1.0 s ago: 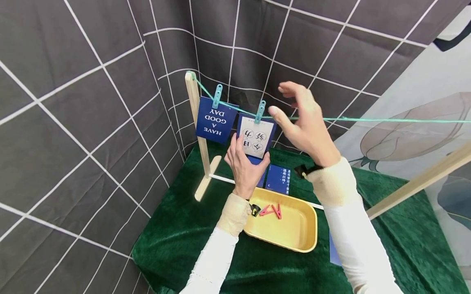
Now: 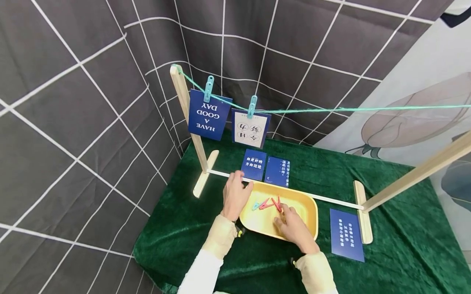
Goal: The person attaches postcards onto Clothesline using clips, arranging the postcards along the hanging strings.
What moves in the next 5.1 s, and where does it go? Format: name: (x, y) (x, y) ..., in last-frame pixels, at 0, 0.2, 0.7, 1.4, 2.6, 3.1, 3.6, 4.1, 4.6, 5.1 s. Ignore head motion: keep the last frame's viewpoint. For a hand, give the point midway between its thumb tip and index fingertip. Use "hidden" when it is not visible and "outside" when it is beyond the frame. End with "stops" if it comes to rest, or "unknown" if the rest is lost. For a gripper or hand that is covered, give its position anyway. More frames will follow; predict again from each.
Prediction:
blue postcard with two lines of Chinese text: (254, 165) (254, 165) (254, 165) (254, 165) (254, 165) (254, 165) (255, 166) (256, 164) (256, 162) (262, 159)
red clothespin: (278, 205) (278, 205) (281, 214) (290, 213) (281, 222) (278, 227) stops
left hand: (250, 177) (248, 196) (246, 209) (245, 211) (247, 208) (248, 171) (259, 167) (263, 167) (260, 169) (262, 159)
right hand: (280, 214) (278, 212) (280, 220) (299, 212) (285, 225) (280, 227) stops

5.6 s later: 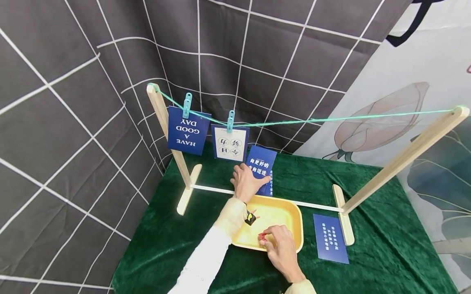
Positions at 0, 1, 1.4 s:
red clothespin: (263, 236) (291, 173) (294, 138)
right hand: (265, 238) (297, 174) (302, 139)

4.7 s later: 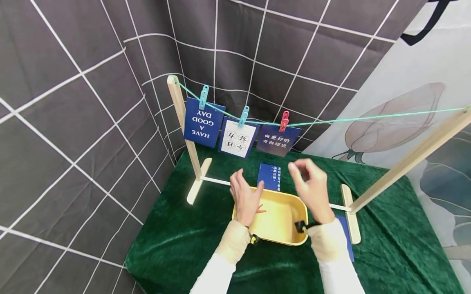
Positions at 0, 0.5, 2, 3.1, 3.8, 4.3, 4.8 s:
red clothespin: (261, 210) (261, 210) (261, 212) (280, 205) (283, 203) (293, 202) (296, 208)
left hand: (256, 176) (240, 201) (241, 209) stops
right hand: (295, 167) (266, 217) (267, 221) (290, 207) (292, 209) (304, 206) (305, 209)

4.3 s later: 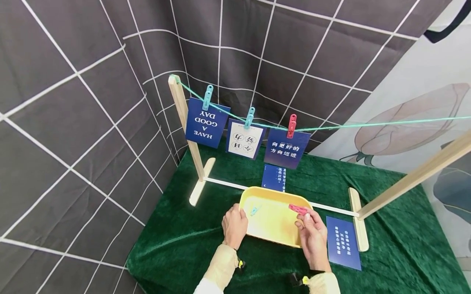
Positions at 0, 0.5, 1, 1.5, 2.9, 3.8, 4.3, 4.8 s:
blue postcard with small crescent moon: (274, 178) (274, 178) (274, 178) (274, 178) (276, 173) (287, 167) (289, 174) (296, 179)
red clothespin: (298, 210) (300, 216) (296, 220) (285, 228) (284, 228) (284, 227) (287, 226) (303, 217)
left hand: (245, 209) (244, 210) (246, 200) (271, 177) (278, 174) (284, 168) (286, 174) (293, 183)
right hand: (309, 212) (311, 216) (306, 221) (290, 229) (289, 230) (290, 229) (293, 227) (312, 219)

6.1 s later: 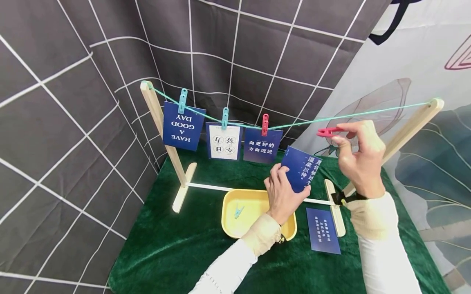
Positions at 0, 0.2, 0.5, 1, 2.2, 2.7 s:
blue postcard with small crescent moon: (300, 168) (301, 160) (302, 154) (300, 151) (300, 157) (298, 147)
red clothespin: (329, 131) (325, 123) (318, 118) (312, 127) (308, 138) (307, 126)
left hand: (302, 178) (304, 168) (305, 161) (305, 156) (306, 162) (301, 165)
right hand: (341, 128) (337, 119) (330, 113) (325, 123) (311, 133) (307, 124)

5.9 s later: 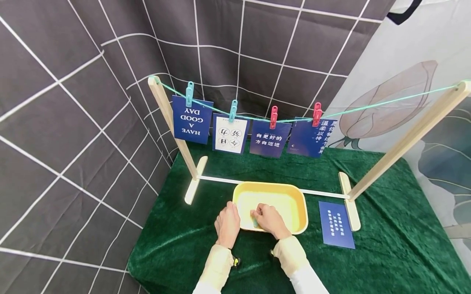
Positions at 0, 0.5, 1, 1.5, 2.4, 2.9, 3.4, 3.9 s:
teal clothespin: (253, 214) (252, 209) (250, 210) (251, 211) (251, 212) (251, 213) (252, 210) (255, 204)
blue postcard with three lines of Chinese text: (336, 225) (336, 225) (336, 225) (336, 225) (336, 225) (328, 222) (327, 212) (323, 205)
left hand: (237, 208) (257, 208) (257, 213) (255, 210) (257, 211) (257, 211) (255, 209) (259, 200)
right hand: (257, 215) (255, 213) (257, 213) (320, 205) (331, 223) (334, 223) (332, 212) (328, 207)

